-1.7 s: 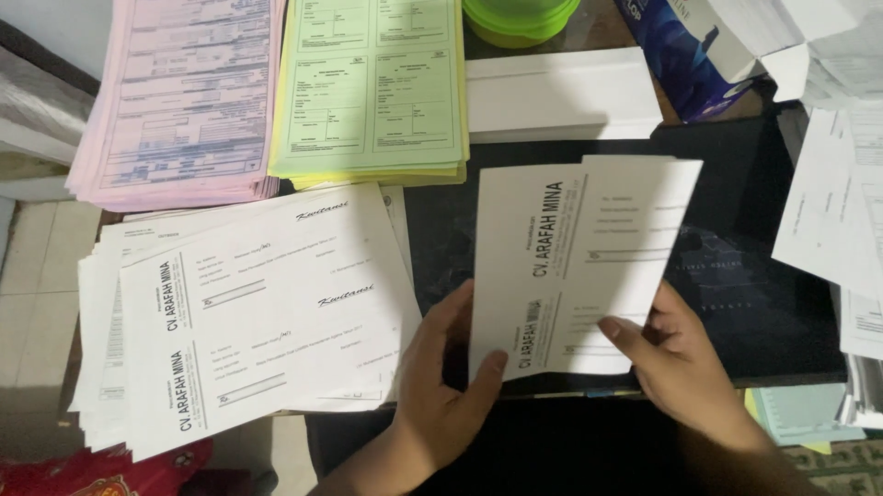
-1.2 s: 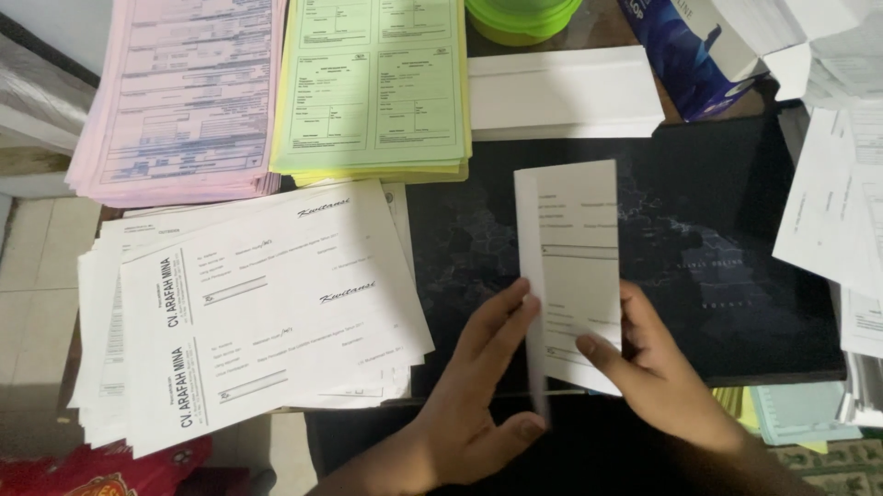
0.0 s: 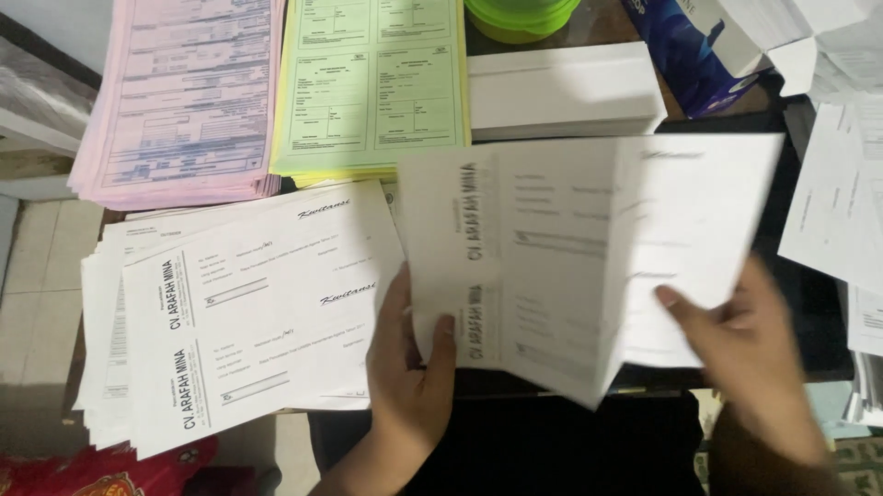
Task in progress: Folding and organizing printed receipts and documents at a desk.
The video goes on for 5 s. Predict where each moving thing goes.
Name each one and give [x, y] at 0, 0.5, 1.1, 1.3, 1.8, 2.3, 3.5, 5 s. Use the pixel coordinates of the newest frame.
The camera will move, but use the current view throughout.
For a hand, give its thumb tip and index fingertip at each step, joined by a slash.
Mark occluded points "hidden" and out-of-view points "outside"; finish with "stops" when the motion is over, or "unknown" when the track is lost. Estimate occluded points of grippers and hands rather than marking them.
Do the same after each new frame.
white printed receipt sheet: [586, 259] [605, 282] [572, 284] [576, 278] [543, 258] [545, 252] [559, 261] [535, 273]
left hand: [443, 323]/[407, 270] [603, 399]/[592, 319] [589, 369]/[572, 301] [589, 369]/[573, 299] [590, 364]/[570, 285] [554, 363]/[497, 288] [580, 361]/[550, 274] [592, 426]/[593, 335]
right hand: [663, 300]/[683, 248] [739, 285]/[719, 255] [674, 370]/[688, 254] [684, 350]/[688, 303] [672, 335]/[669, 276] [654, 321]/[632, 298] [594, 368]/[578, 322] [629, 327]/[617, 281]

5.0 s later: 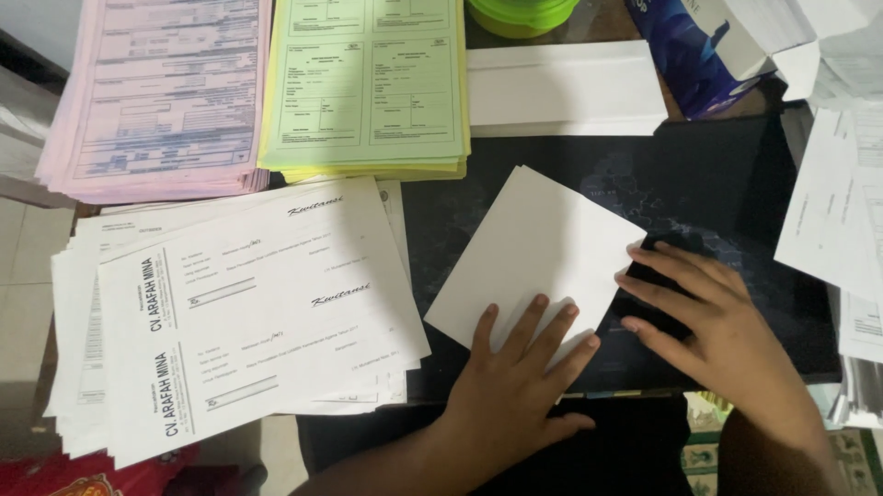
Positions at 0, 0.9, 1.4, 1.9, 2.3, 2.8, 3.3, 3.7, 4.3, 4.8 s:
white printed receipt sheet: [535, 273] [538, 263] [534, 254] [557, 282] [565, 315] [574, 331] [574, 342] [581, 338] [577, 333] [588, 366]
left hand: [591, 428]/[594, 337] [573, 382]/[579, 355] [517, 370]/[544, 347] [499, 344]/[491, 296] [485, 346]/[512, 304] [515, 340]/[477, 289] [515, 344]/[459, 271] [467, 309]/[482, 310] [465, 309]/[487, 310] [484, 327]/[480, 298]
right hand: [630, 328]/[619, 282] [637, 313]/[630, 264] [640, 310]/[631, 274] [648, 306]/[653, 297] [634, 303]/[656, 247] [618, 354]/[654, 273] [644, 349]/[655, 319] [692, 298]/[696, 300] [701, 279]/[687, 286] [649, 289]/[640, 282]

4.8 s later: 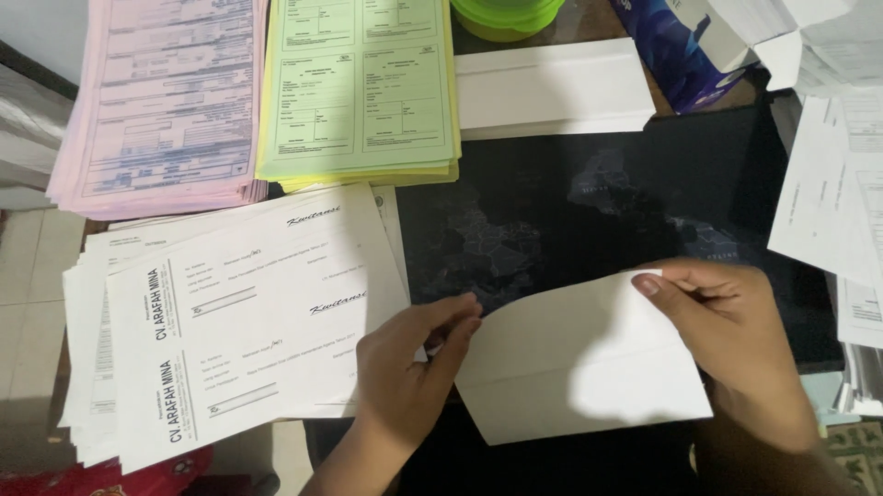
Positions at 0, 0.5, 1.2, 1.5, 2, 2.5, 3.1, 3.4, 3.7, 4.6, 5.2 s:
white printed receipt sheet: [579, 361] [569, 351] [536, 281] [531, 270] [527, 266] [537, 272] [544, 275] [543, 277] [542, 279] [513, 254] [495, 239]
left hand: [473, 326]/[469, 297] [472, 328]/[483, 309] [419, 303]/[425, 288] [406, 301]/[412, 286] [406, 301]/[411, 286] [419, 301]/[425, 284] [424, 301]/[429, 287] [425, 302]/[431, 288] [427, 302]/[433, 288] [393, 296]/[393, 280] [378, 292]/[373, 276]
right hand: [639, 283]/[631, 276] [634, 286]/[620, 268] [655, 265]/[672, 229] [624, 281]/[646, 242] [606, 288]/[627, 253] [634, 273]/[657, 252] [658, 262]/[679, 237] [664, 260]/[684, 234] [668, 256]/[689, 229] [567, 306]/[583, 257] [548, 321]/[564, 275]

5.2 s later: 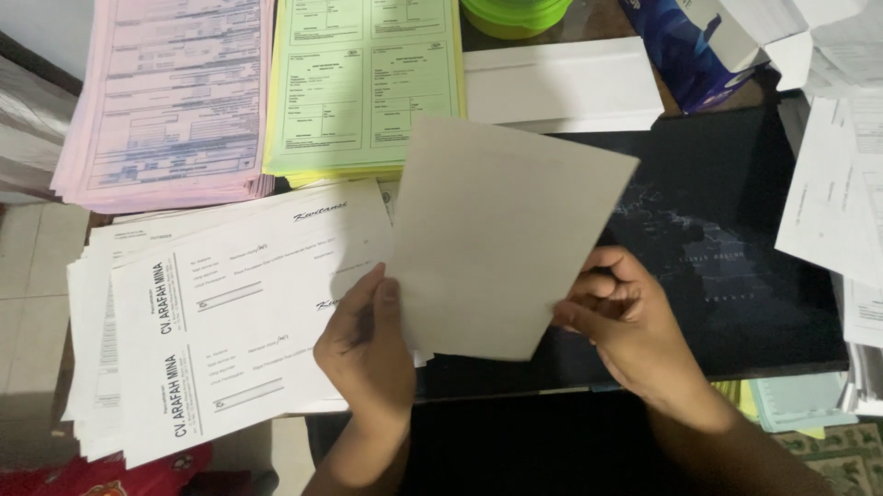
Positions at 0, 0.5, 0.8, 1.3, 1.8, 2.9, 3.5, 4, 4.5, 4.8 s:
white printed receipt sheet: [502, 237] [478, 231] [466, 228] [495, 237] [534, 287] [535, 305] [537, 303] [533, 315] [531, 316] [531, 309]
left hand: [384, 288]/[379, 272] [368, 286]/[364, 270] [363, 288]/[358, 270] [435, 310]/[413, 304] [489, 365]/[517, 307] [494, 385]/[508, 338] [473, 351]/[478, 341] [490, 363]/[467, 343] [500, 406]/[505, 347] [494, 395]/[504, 361]
right hand: [554, 319]/[570, 273] [530, 344]/[535, 296] [529, 354]/[532, 303] [592, 309]/[581, 267] [633, 283]/[606, 240] [639, 361]/[615, 339] [645, 360]/[619, 316] [640, 405]/[611, 315] [630, 380]/[608, 318] [635, 383]/[610, 315]

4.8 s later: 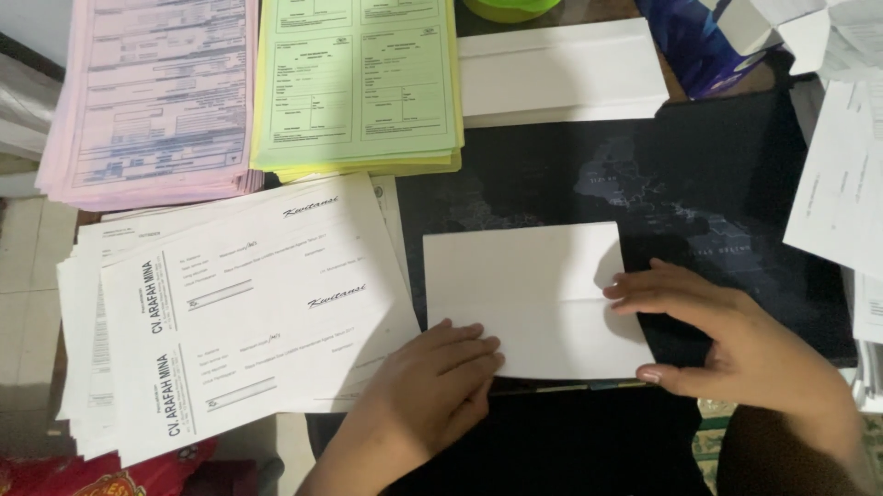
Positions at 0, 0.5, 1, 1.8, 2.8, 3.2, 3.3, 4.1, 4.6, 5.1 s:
white printed receipt sheet: [530, 303] [531, 300] [529, 304] [548, 307] [543, 306] [541, 305] [542, 305] [545, 307] [555, 317] [552, 307]
left hand: [491, 391]/[502, 357] [489, 370]/[492, 357] [489, 359]/[483, 338] [481, 313]/[450, 255] [540, 364]/[506, 285] [545, 370]/[539, 300] [545, 370]/[538, 300] [543, 371]/[533, 302] [489, 387]/[519, 342] [469, 375]/[486, 343]
right hand: [637, 379]/[612, 310] [639, 404]/[607, 306] [633, 335]/[612, 323] [645, 269]/[667, 255] [586, 318]/[596, 232] [580, 320]/[594, 228] [579, 318]/[596, 225] [600, 337]/[616, 238] [609, 332]/[624, 239] [663, 323]/[625, 291]

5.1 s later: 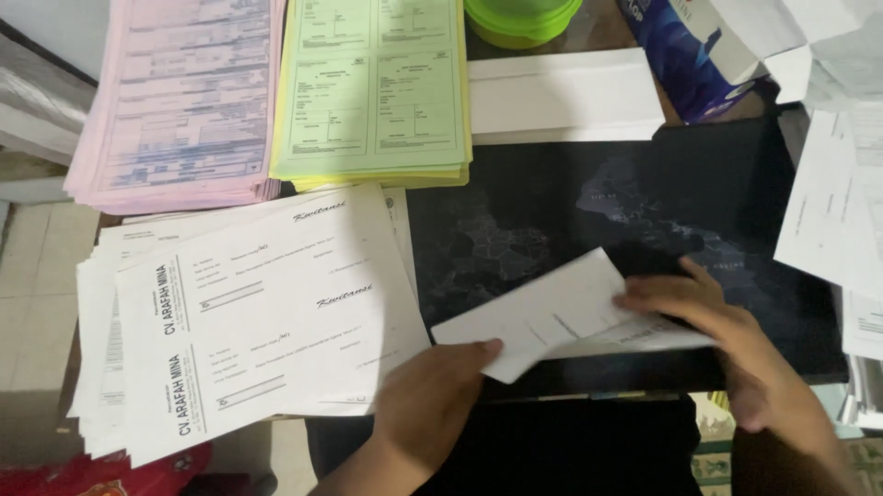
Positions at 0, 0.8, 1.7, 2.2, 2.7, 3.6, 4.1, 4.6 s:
white printed receipt sheet: [555, 317] [569, 246] [542, 283] [555, 314] [590, 284] [618, 274] [605, 292] [622, 297]
long white envelope: [561, 91] [561, 91] [561, 91] [561, 91] [561, 91] [561, 91] [593, 101] [518, 190]
left hand: [475, 379]/[492, 347] [553, 346]/[536, 303] [597, 365]/[579, 369] [541, 326]/[513, 279] [522, 329]/[517, 319] [514, 144]/[544, 119] [538, 123]/[562, 114] [506, 173]/[496, 150]
right hand: [662, 336]/[625, 304] [635, 284]/[659, 241] [605, 330]/[593, 294] [629, 325]/[596, 299] [631, 319]/[644, 246] [628, 287]/[620, 257] [613, 303]/[605, 270] [651, 308]/[687, 261]

